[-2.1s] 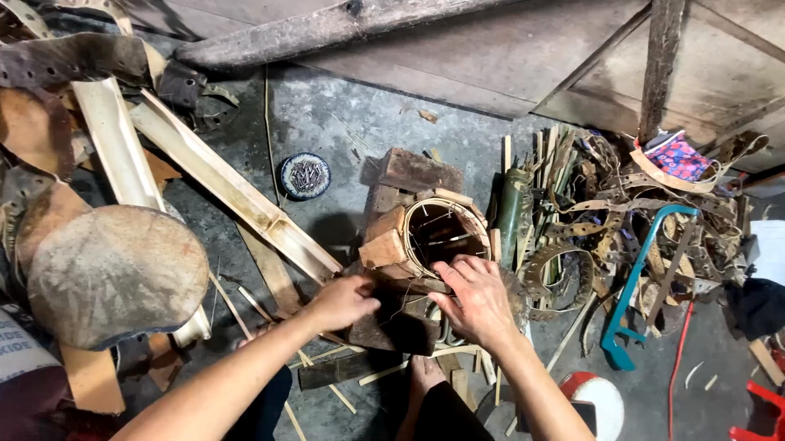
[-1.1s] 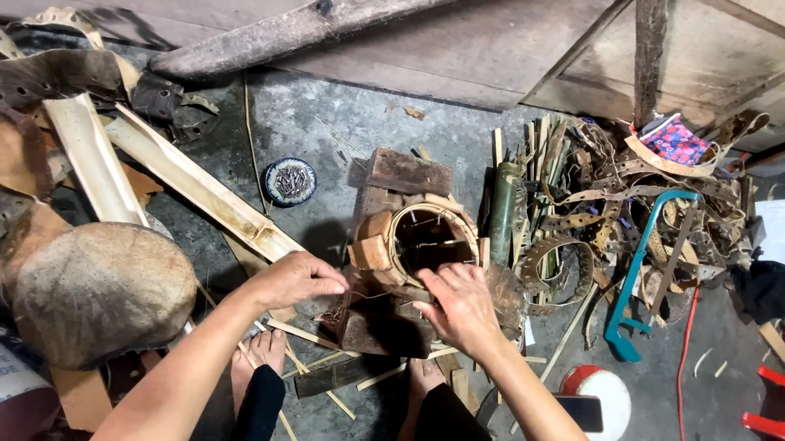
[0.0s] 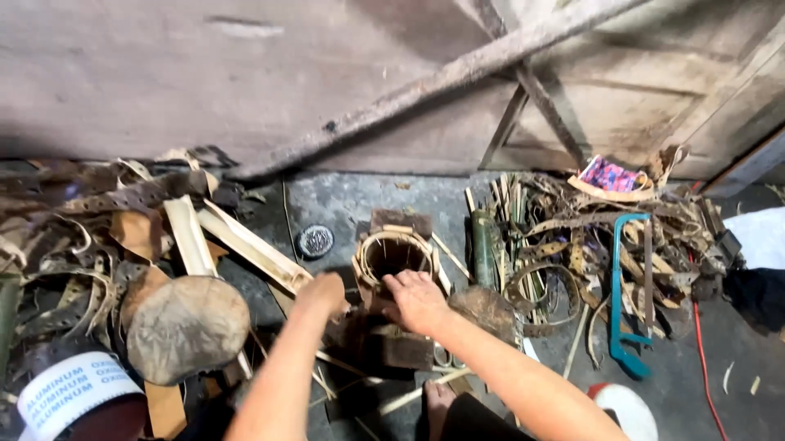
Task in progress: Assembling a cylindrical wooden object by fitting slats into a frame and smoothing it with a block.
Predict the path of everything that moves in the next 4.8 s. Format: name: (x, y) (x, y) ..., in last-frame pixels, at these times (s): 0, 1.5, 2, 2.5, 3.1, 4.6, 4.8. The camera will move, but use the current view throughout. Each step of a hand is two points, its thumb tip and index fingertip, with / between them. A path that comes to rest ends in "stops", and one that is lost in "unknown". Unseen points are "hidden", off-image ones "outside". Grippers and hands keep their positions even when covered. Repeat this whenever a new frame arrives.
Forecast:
cylindrical wooden slat frame: (395, 261) (415, 283) (417, 286) (418, 283) (417, 282) (414, 282) (409, 282)
left hand: (344, 307)/(337, 301) (371, 320)/(375, 319) (397, 333)/(391, 311) (374, 349)/(376, 352) (384, 317)/(384, 313) (356, 317)/(359, 322) (353, 314)/(354, 322)
right hand: (385, 312)/(387, 279) (393, 320)/(398, 297) (394, 318)/(396, 301) (396, 318)/(397, 300) (388, 313)/(398, 302) (440, 281)/(434, 279) (435, 270)/(428, 272)

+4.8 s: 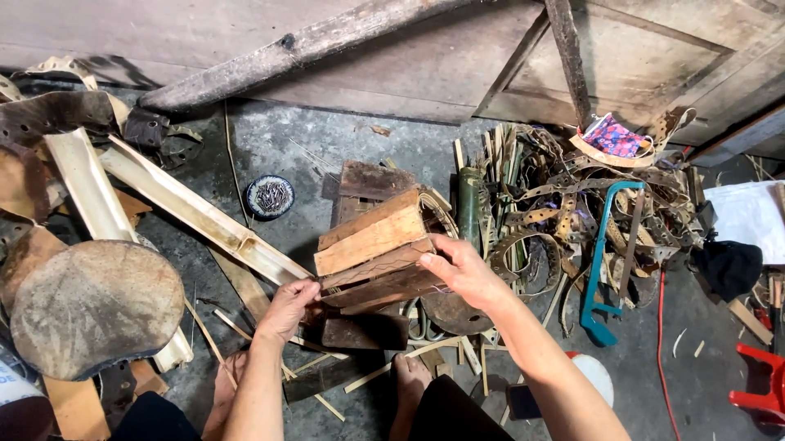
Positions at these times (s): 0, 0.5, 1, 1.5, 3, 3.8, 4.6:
cylindrical wooden slat frame: (385, 255) (389, 259) (387, 264) (391, 261) (414, 257) (373, 265) (369, 269)
left hand: (316, 283)/(317, 292) (318, 275)/(318, 289) (315, 273)/(314, 287) (318, 279)/(315, 294) (342, 263)/(334, 259) (321, 258)/(310, 248) (315, 267)/(310, 261)
right hand: (423, 254)/(413, 256) (438, 250)/(426, 244) (435, 255)/(425, 255) (454, 253)/(444, 249) (480, 256)/(469, 254) (433, 263)/(421, 261) (398, 254)/(386, 243)

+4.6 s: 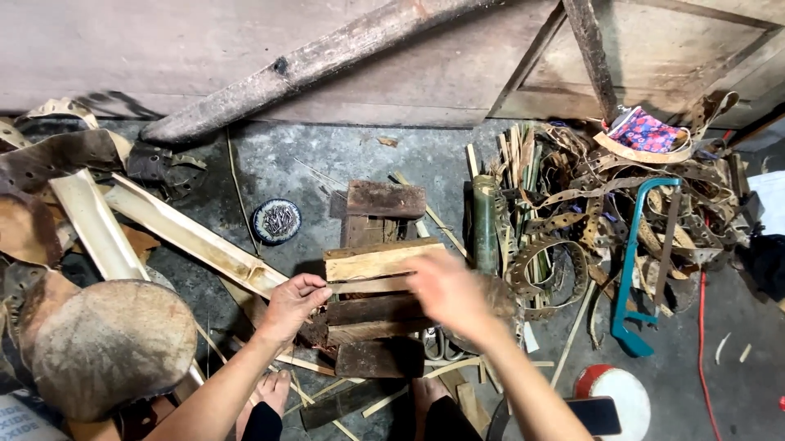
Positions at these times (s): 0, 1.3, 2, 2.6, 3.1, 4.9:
left hand: (327, 290)/(322, 283) (318, 299)/(333, 289) (323, 301)/(332, 287) (321, 295)/(330, 283) (329, 301)/(332, 303) (274, 357)/(281, 356)
right hand: (410, 279)/(398, 268) (364, 297)/(360, 290) (366, 296)/(360, 290) (357, 294)/(351, 283) (361, 297)/(355, 286) (360, 288)/(351, 282)

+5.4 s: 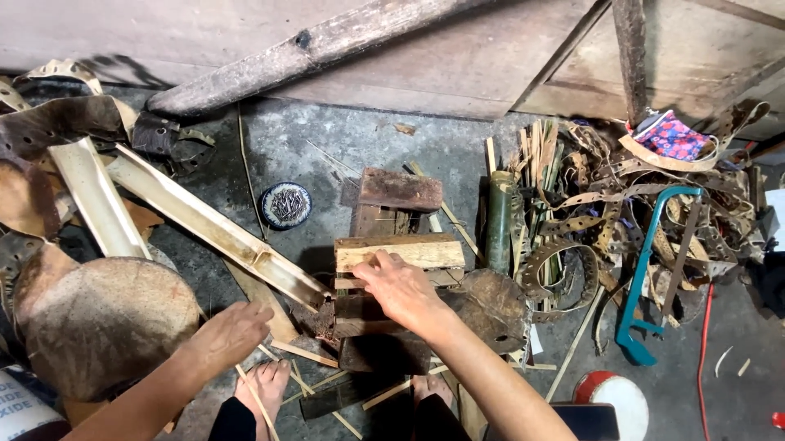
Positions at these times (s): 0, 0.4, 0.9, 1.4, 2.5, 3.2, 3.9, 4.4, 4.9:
thin copper wire: (307, 306) (304, 308) (326, 298) hidden hidden (380, 307) (400, 283) (388, 316) hidden
left hand: (255, 337)/(253, 334) (253, 344)/(261, 343) (328, 291)/(329, 287) (334, 294)/(345, 300) (348, 279)/(335, 272) (350, 286)/(337, 264) (351, 282)/(340, 277) (347, 281)/(337, 276) (348, 284)/(341, 271)
right hand: (368, 285)/(360, 274) (370, 288)/(357, 274) (366, 293)/(364, 282) (366, 294)/(364, 284) (362, 293)/(367, 290) (381, 316)/(389, 318) (412, 278)/(402, 284) (439, 354)/(429, 359) (423, 270)/(408, 252)

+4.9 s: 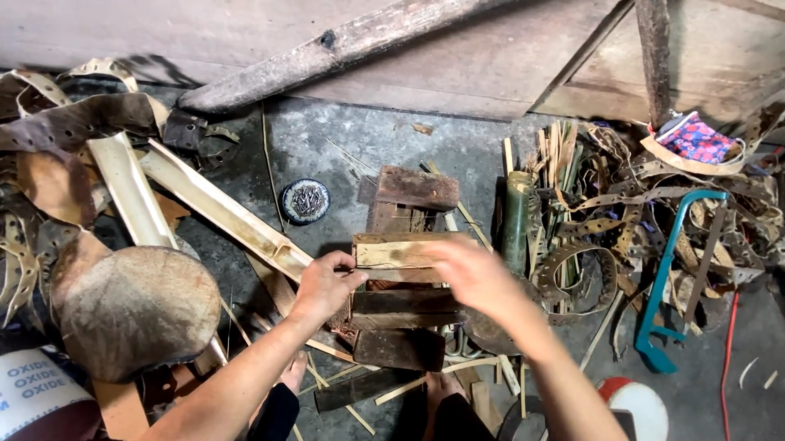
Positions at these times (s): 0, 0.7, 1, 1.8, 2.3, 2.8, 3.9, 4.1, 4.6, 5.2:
thin copper wire: hidden hidden hidden (395, 323) (381, 286) (340, 256) (354, 270) (350, 274) (347, 271) (328, 262)
left hand: (365, 277)/(358, 265) (364, 278)/(348, 259) (363, 276)/(354, 266) (362, 276)/(356, 267) (361, 279)/(357, 270) (360, 277)/(355, 269) (352, 283)/(355, 268) (342, 267)/(354, 268) (340, 267)/(350, 268) (312, 273)/(317, 264)
right hand: (440, 265)/(426, 247) (389, 287)/(375, 271) (382, 303)/(372, 282) (402, 310)/(400, 323) (396, 278)/(392, 296) (327, 236)/(326, 240) (381, 283)/(365, 271) (378, 282)/(367, 273) (375, 282)/(361, 274) (378, 284)/(368, 274)

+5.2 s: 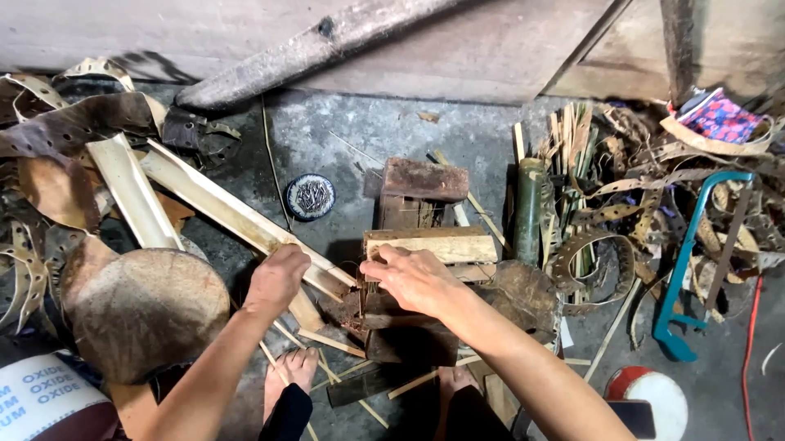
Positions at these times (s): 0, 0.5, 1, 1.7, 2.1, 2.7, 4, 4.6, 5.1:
thin copper wire: (334, 262) (329, 257) (355, 277) hidden hidden hidden hidden (345, 272) (349, 268)
left hand: (317, 273)/(323, 265) (299, 250)/(302, 250) (341, 262)/(347, 263) (376, 291)/(384, 280) (375, 287)/(378, 282) (381, 269)/(382, 268) (365, 276)/(368, 279) (341, 292)/(345, 277) (345, 281)/(348, 294)
right hand: (383, 285)/(373, 275) (384, 286)/(371, 273) (380, 285)/(367, 271) (389, 280)/(367, 269) (393, 281)/(371, 276) (399, 284)/(378, 284) (389, 292)/(386, 295) (409, 284)/(368, 269) (394, 290)/(377, 282)

